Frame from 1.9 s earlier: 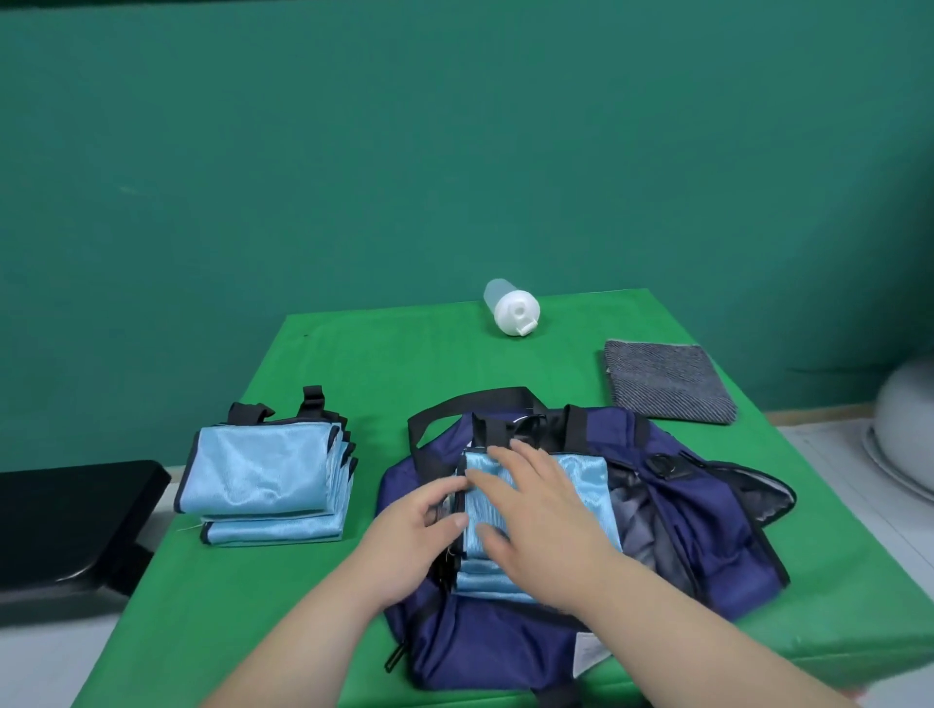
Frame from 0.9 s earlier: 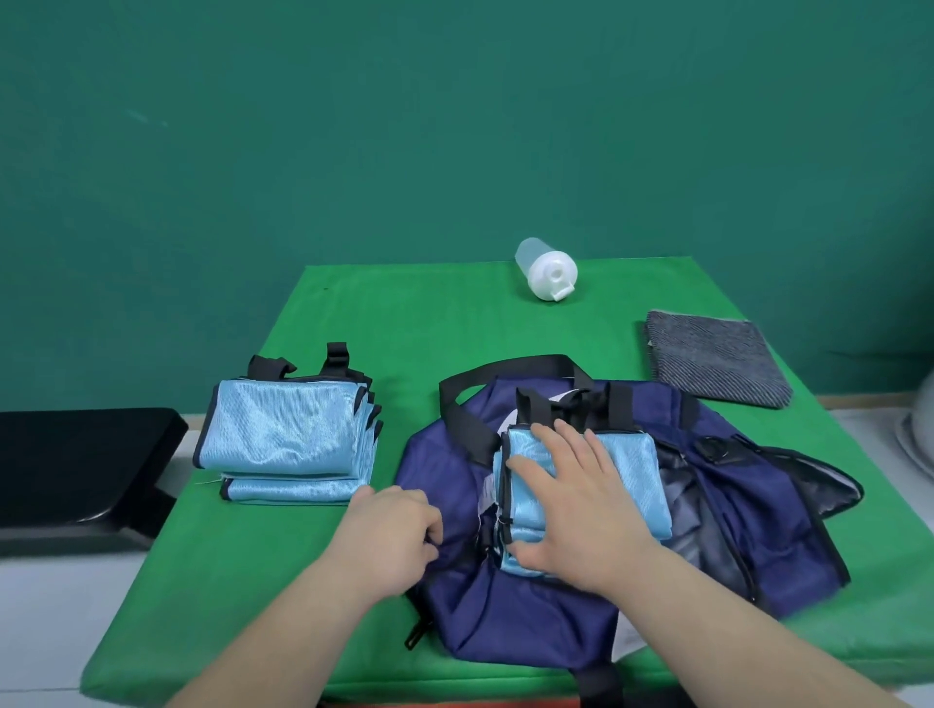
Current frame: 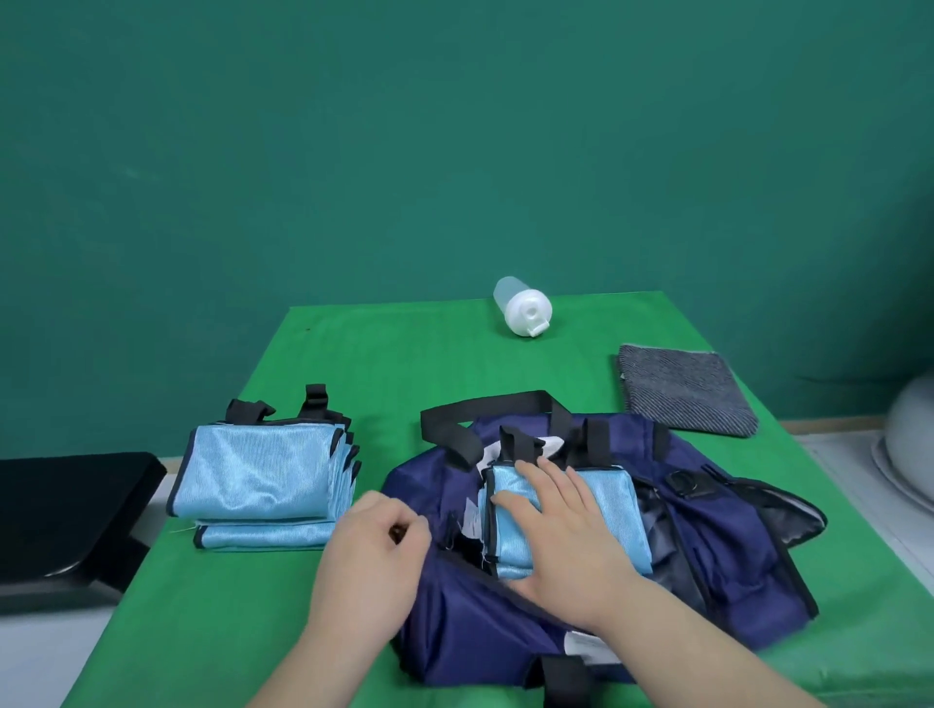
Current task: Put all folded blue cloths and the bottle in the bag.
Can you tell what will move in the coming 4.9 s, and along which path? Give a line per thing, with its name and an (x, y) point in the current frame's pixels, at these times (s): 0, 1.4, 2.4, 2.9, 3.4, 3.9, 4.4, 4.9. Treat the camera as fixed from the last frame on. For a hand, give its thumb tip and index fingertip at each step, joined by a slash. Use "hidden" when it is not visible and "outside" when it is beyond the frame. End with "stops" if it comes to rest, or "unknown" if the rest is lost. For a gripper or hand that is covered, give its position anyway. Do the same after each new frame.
folded light blue cloth with black straps: (566, 521) (552, 530) (533, 525) (505, 513) (504, 521) (481, 519) (520, 541) (529, 540)
navy duffel bag: (588, 555) (602, 569) (603, 567) (604, 557) (603, 567) (577, 565) (560, 560) (556, 560)
left hand: (421, 519)/(424, 544) (461, 482)/(455, 491) (498, 479)/(486, 467) (492, 462)/(489, 413) (483, 465)/(476, 423) (471, 460)/(477, 418) (506, 545)/(525, 492) (546, 578)/(542, 554)
right hand: (497, 577)/(497, 498) (576, 528)/(556, 487) (535, 551)/(545, 480) (500, 547)/(509, 471) (511, 566)/(517, 487) (457, 562)/(466, 482) (557, 564)/(537, 511) (605, 581)/(571, 528)

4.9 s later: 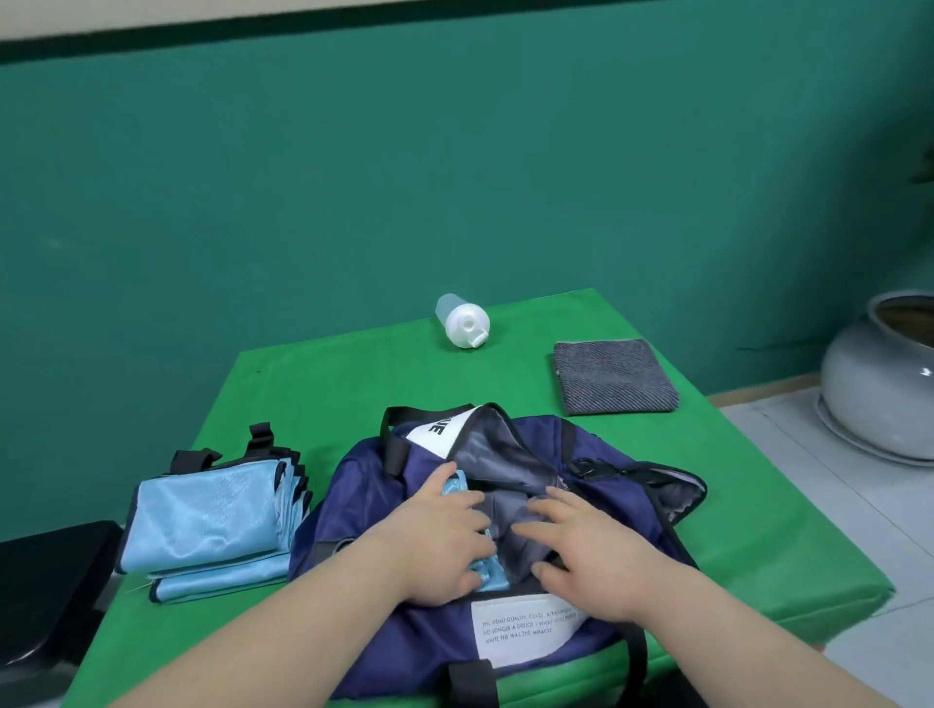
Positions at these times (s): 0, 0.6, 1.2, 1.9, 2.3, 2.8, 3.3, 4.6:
folded light blue cloth with black straps: (470, 537) (459, 545) (447, 522) (453, 519) (476, 581) (467, 552) (471, 544) (530, 538)
navy duffel bag: (499, 552) (483, 558) (480, 561) (488, 560) (486, 553) (497, 547) (499, 551) (461, 522)
left hand: (485, 569)/(485, 548) (476, 585)/(469, 564) (489, 594)/(463, 582) (494, 611)/(480, 578) (501, 617)/(488, 554) (481, 622)/(474, 517) (464, 596)/(467, 543) (174, 513)/(186, 485)
right hand: (535, 561)/(509, 520) (551, 573)/(540, 536) (554, 569)/(540, 537) (578, 574)/(569, 526) (561, 572)/(533, 497) (603, 551)/(581, 447) (536, 561)/(515, 497) (257, 491)/(249, 475)

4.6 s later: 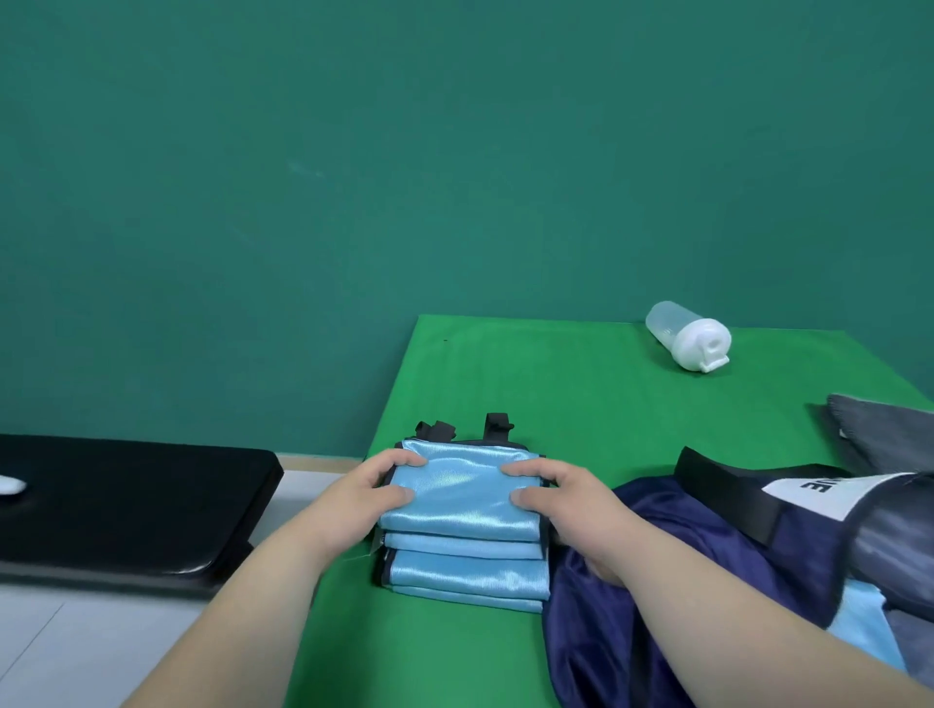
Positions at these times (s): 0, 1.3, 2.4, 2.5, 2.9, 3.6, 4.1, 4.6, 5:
folded light blue cloth with black straps: (466, 511) (469, 544) outside outside outside outside outside outside outside
left hand: (410, 491)/(427, 462) (409, 530)/(423, 510) outside outside outside outside outside outside outside
right hand: (512, 495)/(502, 471) (532, 535)/(515, 511) (420, 705)/(397, 673) outside/(391, 675) outside/(388, 690) outside outside outside outside

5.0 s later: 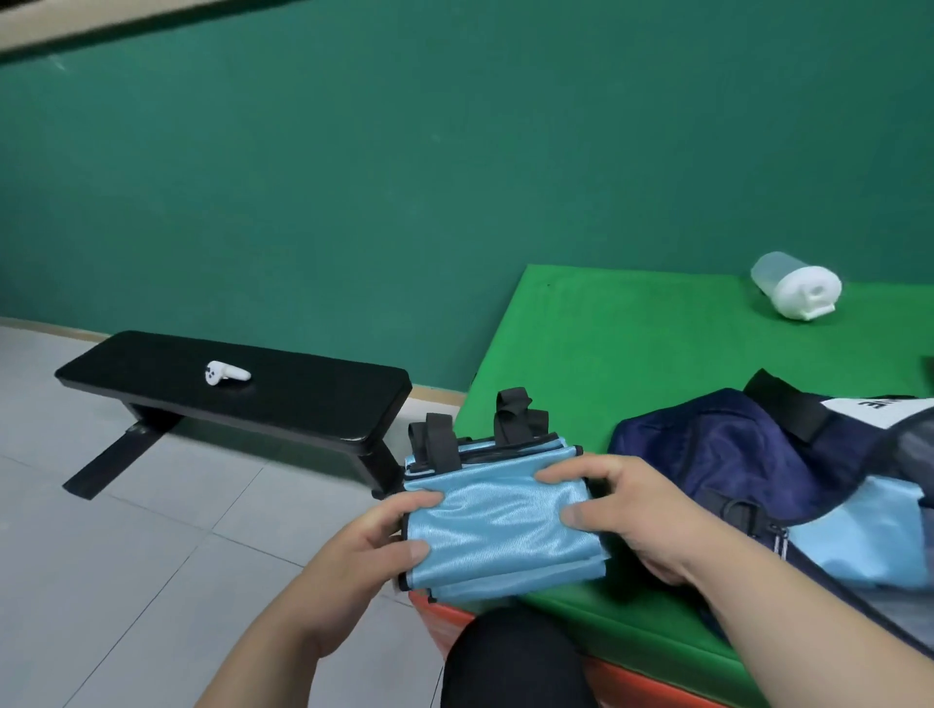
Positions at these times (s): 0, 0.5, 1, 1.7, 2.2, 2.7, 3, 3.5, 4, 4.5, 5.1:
folded light blue cloth with black straps: (502, 518) (772, 473) outside outside outside outside outside outside outside outside outside
navy duffel bag: (817, 518) (817, 518) (817, 518) (817, 518) (817, 518) (817, 518) (817, 518) (875, 537) (892, 537) (867, 535) (885, 528)
left hand: (429, 554)/(443, 505) (738, 506)/(700, 427) outside outside outside outside outside outside outside outside outside
right hand: (551, 522)/(534, 476) (908, 497)/(892, 432) outside outside outside outside outside outside outside outside outside

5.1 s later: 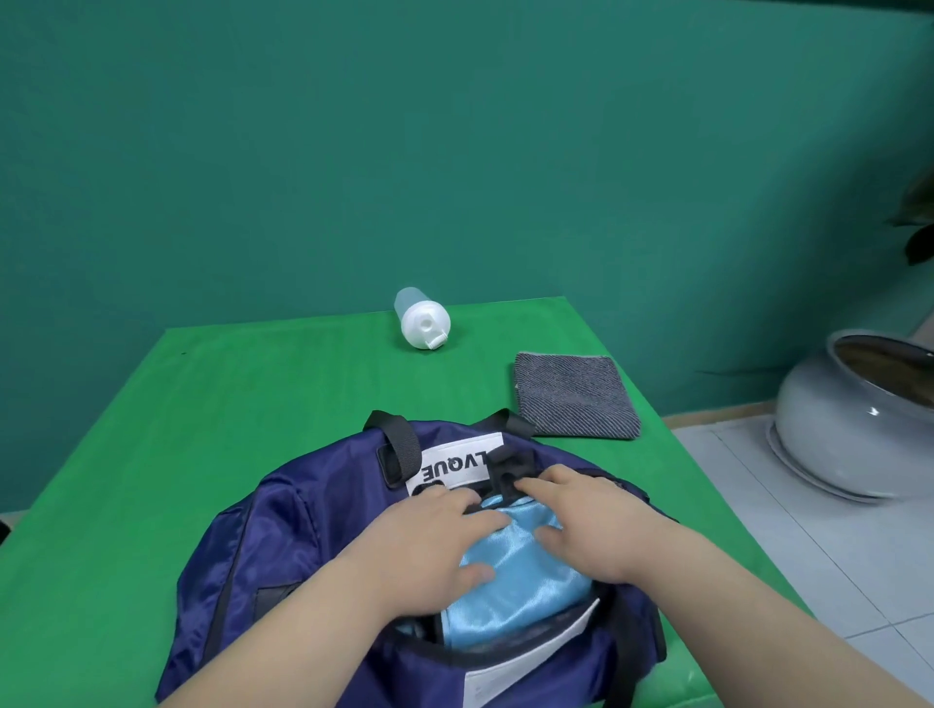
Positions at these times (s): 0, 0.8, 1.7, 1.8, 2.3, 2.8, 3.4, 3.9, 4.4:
folded light blue cloth with black straps: (511, 569) (525, 568) (529, 544) (528, 538) (524, 534) (513, 539) (493, 561) stops
navy duffel bag: (416, 577) (414, 552) (423, 572) (424, 569) (423, 565) (414, 584) (418, 587) (416, 599) (416, 599)
left hand: (495, 557)/(511, 500) (506, 548)/(528, 495) (352, 584)/(369, 551) (347, 578)/(368, 544) (349, 504)/(356, 495) (322, 500)/(346, 492) (383, 555)/(393, 535) (558, 403)/(562, 384) (546, 410)/(546, 389)
right hand: (536, 522)/(514, 474) (543, 520)/(520, 474) (425, 559)/(421, 482) (425, 544)/(422, 471) (422, 538)/(420, 467) (448, 557)/(437, 483) (568, 539)/(544, 472) (616, 427)/(610, 392) (606, 395)/(600, 382)

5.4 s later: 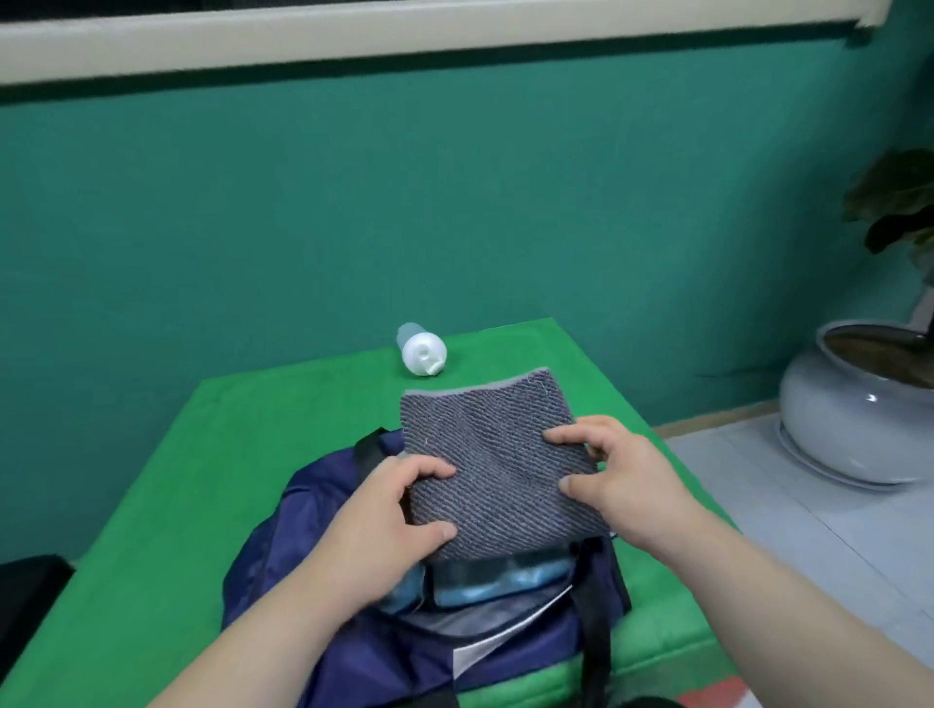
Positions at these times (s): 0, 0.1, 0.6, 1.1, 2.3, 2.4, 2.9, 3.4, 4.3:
navy duffel bag: (423, 577) (423, 577) (423, 577) (417, 581) (416, 580) (418, 580) (426, 589) (425, 580) (438, 532)
folded dark gray knit cloth: (499, 467) (468, 489) (436, 531) (399, 494) (384, 531) (387, 534) (402, 548) (400, 541) (448, 558)
left hand: (452, 533)/(457, 479) (429, 565)/(433, 514) (392, 627)/(407, 560) (328, 547)/(334, 537) (346, 525)/(347, 532) (341, 515)/(357, 514) (323, 570)/(311, 551) (288, 505)/(299, 505) (376, 411)/(373, 402)
right hand: (558, 492)/(543, 444) (530, 515)/(513, 470) (501, 593)/(494, 543) (487, 518)/(491, 519) (415, 572)/(403, 503) (418, 576)/(407, 509) (418, 598)/(415, 519) (418, 585)/(408, 504) (420, 381)/(427, 352)

